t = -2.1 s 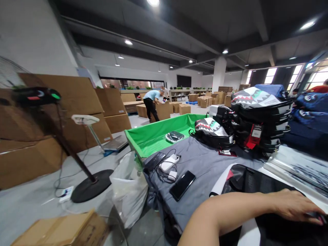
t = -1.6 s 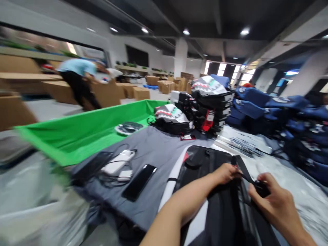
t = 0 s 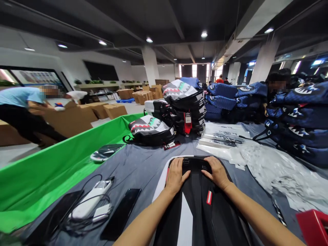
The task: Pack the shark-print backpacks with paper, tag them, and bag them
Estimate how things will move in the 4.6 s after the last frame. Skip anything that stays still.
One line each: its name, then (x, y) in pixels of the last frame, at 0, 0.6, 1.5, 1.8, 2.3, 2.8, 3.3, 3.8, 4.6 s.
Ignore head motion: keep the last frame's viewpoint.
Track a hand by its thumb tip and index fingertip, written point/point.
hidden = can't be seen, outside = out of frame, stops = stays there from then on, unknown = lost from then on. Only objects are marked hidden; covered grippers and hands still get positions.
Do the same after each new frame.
black and white shark-print backpack: (199, 208) (195, 218) (201, 179) (200, 195) (194, 195) (191, 181) (192, 199) (194, 206) (196, 219)
left hand: (187, 169)/(184, 158) (189, 168)/(186, 161) (204, 181)/(199, 168) (203, 176)/(196, 161) (201, 177)/(196, 164) (189, 166)/(190, 159) (204, 222)/(197, 223) unknown
right hand: (204, 168)/(203, 160) (196, 164)/(198, 160) (210, 155)/(205, 151) (207, 159)/(204, 154) (176, 163)/(173, 158) (185, 191)/(176, 184) (189, 186)/(185, 177) outside/(189, 245) (194, 206)/(191, 202)

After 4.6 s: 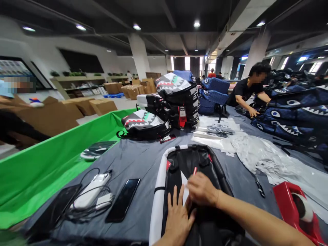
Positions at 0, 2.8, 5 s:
black and white shark-print backpack: (192, 198) (200, 217) (200, 217)
left hand: (191, 207)/(192, 189) (150, 163)/(150, 160) unknown
right hand: (190, 188)/(187, 185) (235, 161)/(229, 159) unknown

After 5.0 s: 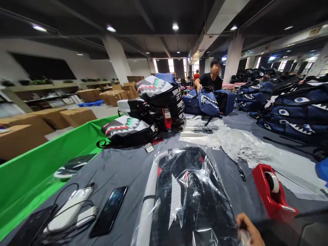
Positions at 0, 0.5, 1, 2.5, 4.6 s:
black and white shark-print backpack: (187, 202) (181, 181) (173, 166) (173, 166) (174, 169)
clear plastic bag: hidden (181, 181) (172, 188) (171, 188) (183, 175)

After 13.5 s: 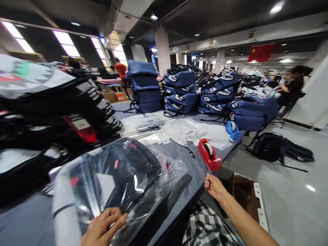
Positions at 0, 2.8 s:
black and white shark-print backpack: (108, 188) (119, 181)
clear plastic bag: (120, 191) (131, 185)
left hand: (128, 211)/(122, 227) (95, 241)/outside

